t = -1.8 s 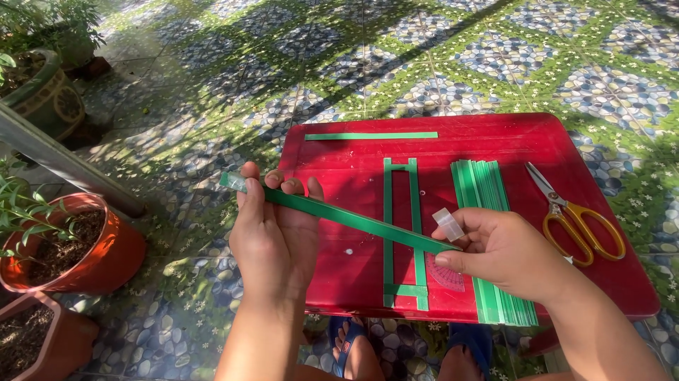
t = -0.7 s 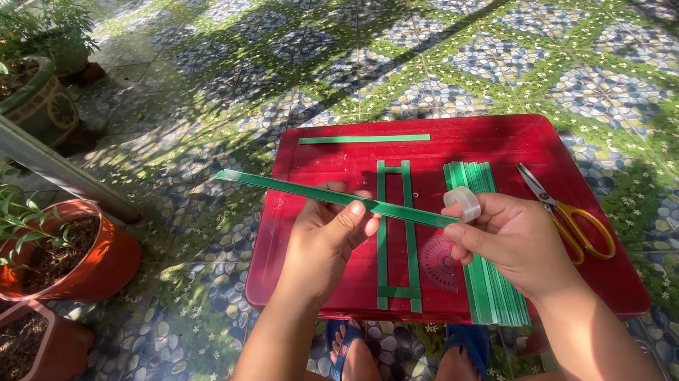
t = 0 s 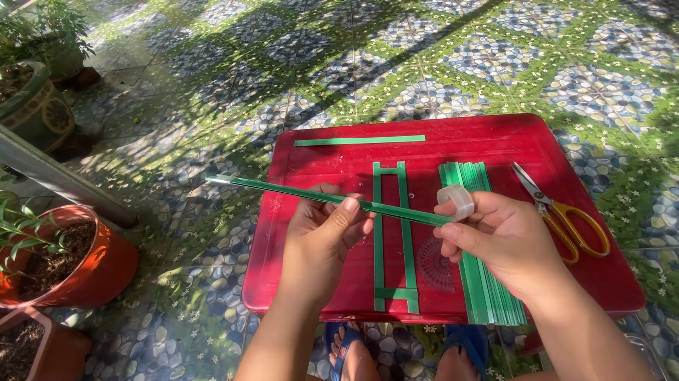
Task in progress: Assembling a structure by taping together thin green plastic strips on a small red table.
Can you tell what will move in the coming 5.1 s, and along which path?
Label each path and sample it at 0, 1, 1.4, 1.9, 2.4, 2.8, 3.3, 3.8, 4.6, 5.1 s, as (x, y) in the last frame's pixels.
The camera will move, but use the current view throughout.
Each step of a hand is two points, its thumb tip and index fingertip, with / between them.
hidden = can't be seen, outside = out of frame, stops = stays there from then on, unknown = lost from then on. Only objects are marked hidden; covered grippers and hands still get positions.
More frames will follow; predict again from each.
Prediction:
thin bundle of green plastic strips: (327, 198) (398, 223) (373, 204) (374, 206) (384, 215) (388, 213) (389, 220) stops
small roll of clear tape: (455, 202) (440, 204) (425, 228) (428, 232) (432, 227) (435, 233) (417, 232) (417, 225) (417, 244) (419, 249)
left hand: (350, 203)/(345, 199) (389, 239)/(379, 245) (380, 221)/(377, 238) (383, 221)/(378, 238) (387, 231)/(382, 254) (391, 226)/(394, 238) (406, 237)/(402, 236) (409, 240)/(391, 250) (415, 238)/(398, 250) (413, 240)/(406, 243)
right hand: (446, 230)/(436, 213) (437, 235)/(430, 228) (428, 253)/(417, 242) (430, 250)/(413, 249) (434, 245)/(418, 229) (443, 247)/(419, 234) (437, 244)/(418, 222) (433, 241)/(431, 217) (413, 268)/(411, 230) (411, 276)/(404, 233)

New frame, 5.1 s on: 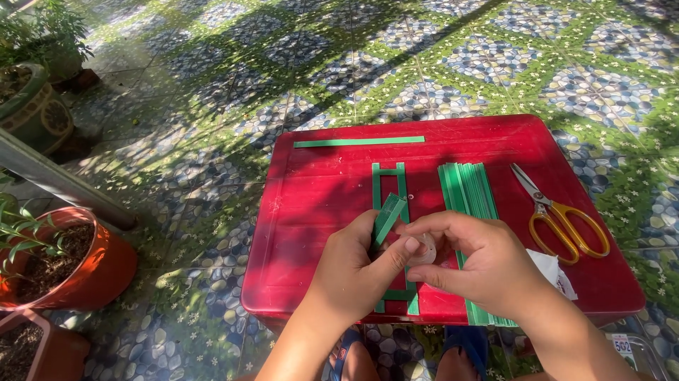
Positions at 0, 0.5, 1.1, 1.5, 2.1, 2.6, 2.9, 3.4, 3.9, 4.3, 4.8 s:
small roll of clear tape: (419, 248) (420, 244) (422, 245) (417, 238) (419, 237) (412, 244) (412, 244) (412, 245) (430, 235) (420, 243) (410, 240)
left hand: (414, 239)/(406, 242) (414, 240)/(409, 243) (413, 236)/(412, 240) (408, 239)/(402, 243) (398, 225)/(396, 226) (406, 233)/(408, 238) (408, 233)/(405, 240) (404, 230)/(405, 240) (423, 250)/(414, 231) (426, 262)/(407, 253) (404, 233)/(404, 237)
right hand: (411, 275)/(404, 233) (412, 271)/(405, 227) (412, 268)/(405, 227) (414, 263)/(413, 224) (417, 259)/(411, 220) (406, 273)/(411, 230) (408, 270)/(418, 238) (406, 275)/(408, 229) (424, 253)/(419, 219) (418, 261)/(414, 223) (414, 266)/(411, 224)

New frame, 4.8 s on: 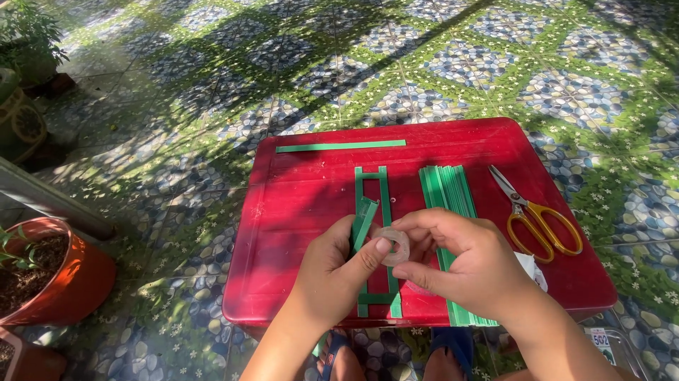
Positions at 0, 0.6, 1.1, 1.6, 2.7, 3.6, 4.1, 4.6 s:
thin bundle of green plastic strips: (363, 223) (367, 225) (370, 226) (369, 226) (371, 227) stops
left hand: (385, 241)/(386, 244) (386, 240)/(389, 244) (389, 238)/(395, 255) (388, 240)/(394, 250) (390, 241)/(394, 250) (388, 240)/(395, 250) (388, 243)/(396, 249) (391, 243)/(393, 255)
right hand: (396, 272)/(392, 230) (393, 275)/(406, 247) (395, 278)/(408, 258) (393, 279)/(401, 241) (392, 279)/(402, 249) (393, 280)/(404, 252) (392, 281)/(404, 255) (393, 277)/(422, 270)

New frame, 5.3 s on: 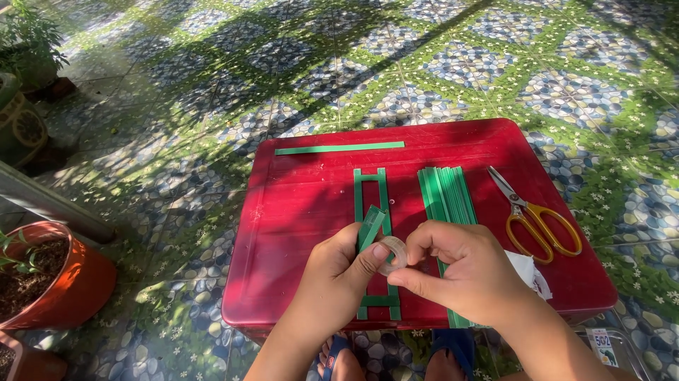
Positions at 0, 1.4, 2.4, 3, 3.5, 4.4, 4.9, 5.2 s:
small roll of clear tape: (390, 255) (391, 252) (402, 234) (399, 246) (404, 243) (406, 230) stops
left hand: (385, 244)/(395, 251) (382, 243)/(385, 250) (386, 245)/(376, 252) (383, 247)/(399, 251) (385, 239)/(368, 264) (369, 233)/(382, 254) (375, 239)/(370, 261) (374, 235)/(367, 264)
right hand: (394, 276)/(416, 267) (387, 277)/(409, 275) (402, 238)/(404, 236) (392, 254)/(397, 242) (400, 244)/(401, 239) (401, 245)/(411, 223) (399, 244)/(411, 229) (395, 247)/(412, 231)

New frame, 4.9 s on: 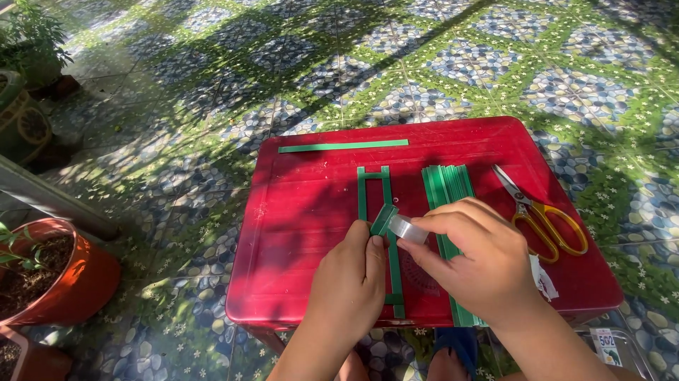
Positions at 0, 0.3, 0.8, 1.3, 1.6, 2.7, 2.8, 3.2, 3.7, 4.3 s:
thin bundle of green plastic strips: (381, 222) (380, 221) (383, 222) (382, 222) (382, 223) (376, 223) (378, 232) (281, 267) (287, 268) (289, 265)
small roll of clear tape: (410, 230) (408, 232) (409, 233) (407, 235) (406, 236) (400, 237) (402, 244) (406, 237) (413, 235) (414, 234)
left hand: (378, 236)/(373, 259) (377, 232)/(370, 261) (380, 234)/(373, 258) (376, 233)/(374, 259) (381, 234)/(370, 260) (373, 231)/(350, 265) (378, 237)/(355, 265) (401, 258)/(372, 270) (408, 258)/(377, 264) (405, 257)/(381, 263)
right hand: (403, 241)/(415, 226) (399, 244)/(416, 228) (397, 242)/(414, 233) (399, 245)/(411, 233) (398, 244)/(410, 235) (396, 260)/(401, 235) (396, 271)/(399, 252) (435, 234)/(397, 234) (426, 236)/(408, 243) (419, 238)/(407, 244)

